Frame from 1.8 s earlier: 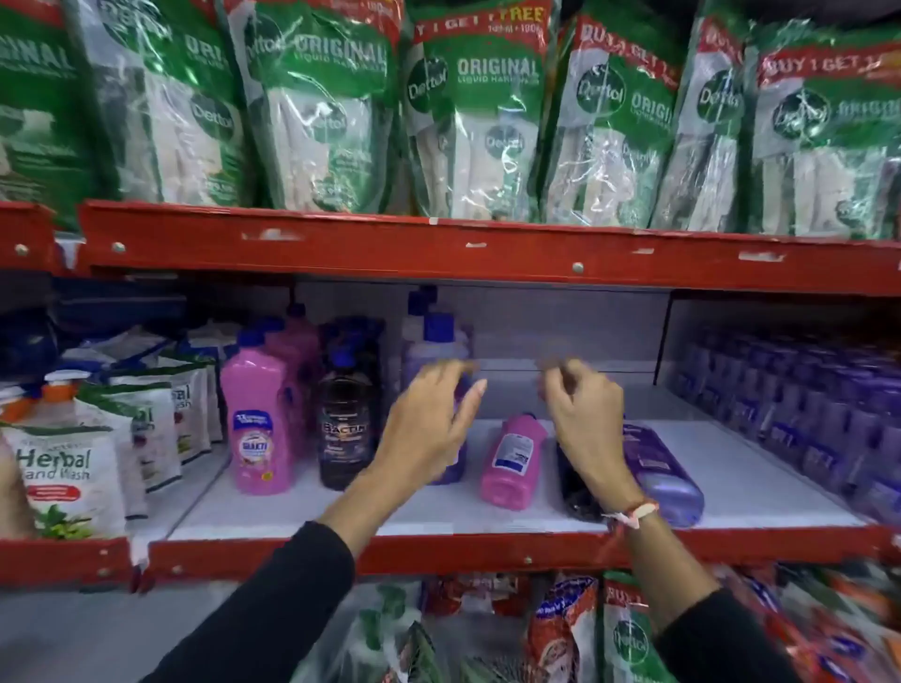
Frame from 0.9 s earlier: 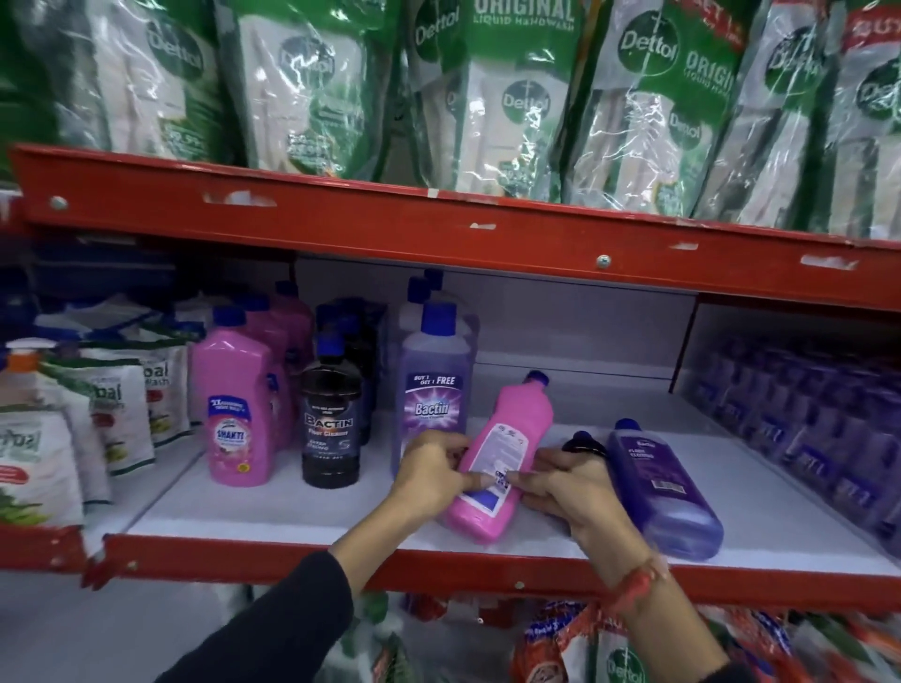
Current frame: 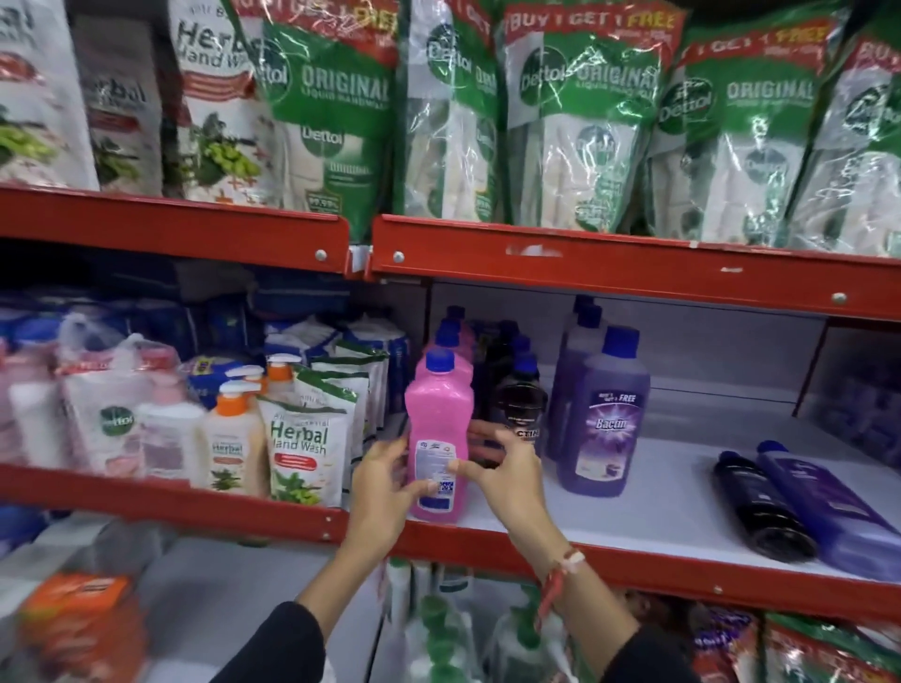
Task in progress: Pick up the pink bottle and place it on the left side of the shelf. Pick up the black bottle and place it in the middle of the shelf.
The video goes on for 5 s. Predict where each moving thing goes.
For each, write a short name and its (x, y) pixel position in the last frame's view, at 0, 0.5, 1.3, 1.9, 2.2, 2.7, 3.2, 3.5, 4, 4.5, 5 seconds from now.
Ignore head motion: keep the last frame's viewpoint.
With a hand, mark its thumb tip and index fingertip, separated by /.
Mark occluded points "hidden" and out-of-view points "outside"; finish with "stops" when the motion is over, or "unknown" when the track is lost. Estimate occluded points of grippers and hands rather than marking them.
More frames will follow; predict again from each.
pink bottle with blue cap: (439, 438) (434, 437) (428, 434) stops
black bottle with blue cap: (762, 507) (762, 507) (762, 507) (762, 507) (764, 505) (762, 489) (593, 461) (536, 451) (527, 451) stops
left hand: (440, 487)/(429, 437) (416, 457)/(410, 452) (430, 483)/(395, 438) (657, 481)/(657, 476) (782, 505)/(737, 513) (769, 516)/(733, 487) (576, 515)/(559, 454) (521, 505)/(509, 441) (505, 462)/(508, 463) (525, 496)/(493, 447) (521, 493)/(490, 440)
right hand: (448, 466)/(465, 429) (412, 514)/(441, 452) (428, 493)/(438, 451) (743, 466)/(737, 470) (788, 486)/(778, 483) (773, 499)/(784, 505) (610, 481)/(609, 464) (548, 472)/(552, 448) (534, 502)/(548, 455) (533, 504)/(534, 460) (536, 496)/(531, 458)

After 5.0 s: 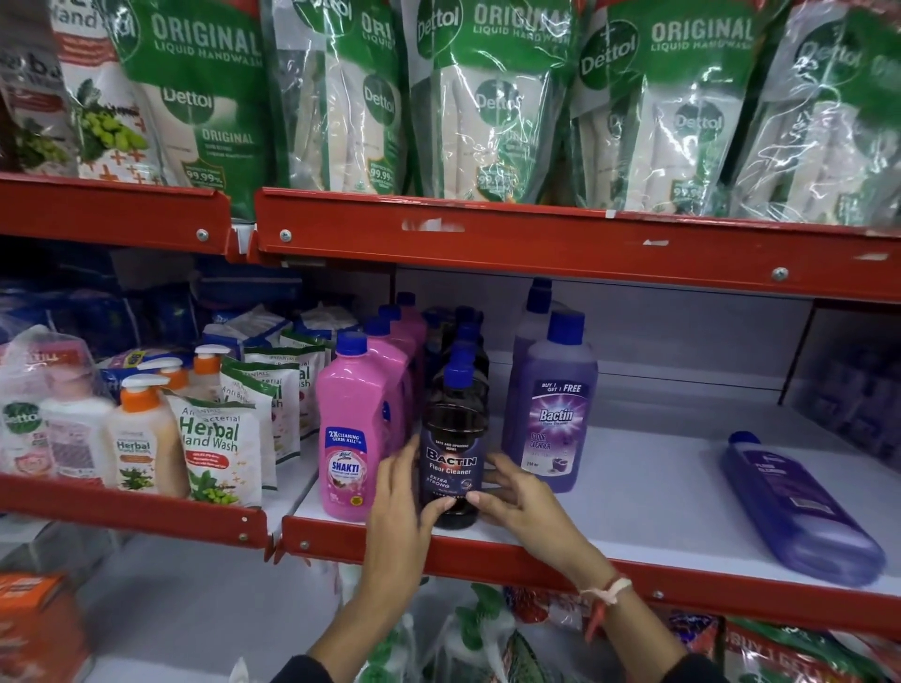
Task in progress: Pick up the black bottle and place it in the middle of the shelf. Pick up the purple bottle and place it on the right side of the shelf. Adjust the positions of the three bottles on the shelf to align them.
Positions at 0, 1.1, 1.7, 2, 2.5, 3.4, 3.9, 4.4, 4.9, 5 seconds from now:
purple bottle with blue cap: (800, 510) (803, 510) (708, 443) (603, 435) (585, 442) (584, 446) (571, 440) stops
left hand: (450, 492)/(418, 435) (824, 522)/(765, 512) (709, 509)/(667, 454) (592, 510)/(561, 454) (570, 490)/(544, 453) (571, 519)/(539, 466) (570, 512)/(542, 448) (562, 505)/(531, 462) (336, 477)/(329, 443) (312, 452)/(311, 424)
right hand: (466, 495)/(468, 454) (820, 501)/(824, 526) (740, 483)/(744, 451) (628, 477)/(640, 440) (618, 489)/(634, 465) (568, 527)/(587, 463) (578, 510)/(585, 455) (584, 510)/(595, 453) (381, 510)/(410, 458) (349, 489)/(396, 445)

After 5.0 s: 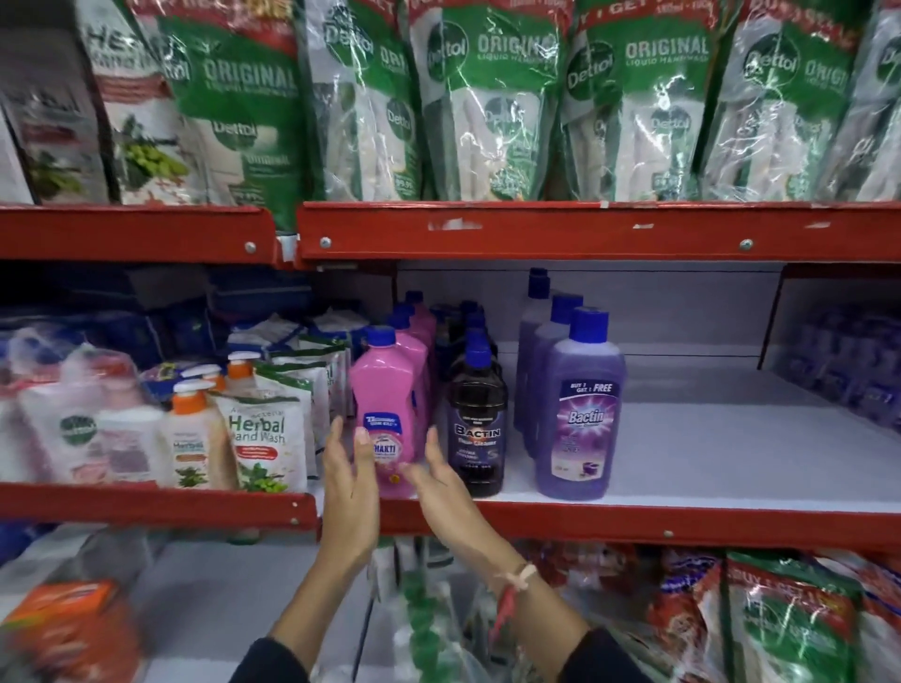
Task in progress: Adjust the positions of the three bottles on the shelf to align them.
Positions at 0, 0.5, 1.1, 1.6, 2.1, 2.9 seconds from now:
left hand: (362, 429)/(351, 410) (348, 448)/(373, 427) (467, 443)/(451, 411) (468, 462)/(448, 424) (562, 468)/(551, 428) (572, 501)/(557, 436)
right hand: (393, 462)/(425, 425) (404, 475)/(411, 427) (511, 453)/(515, 423) (502, 483)/(504, 422) (619, 442)/(624, 422) (606, 475)/(637, 422)

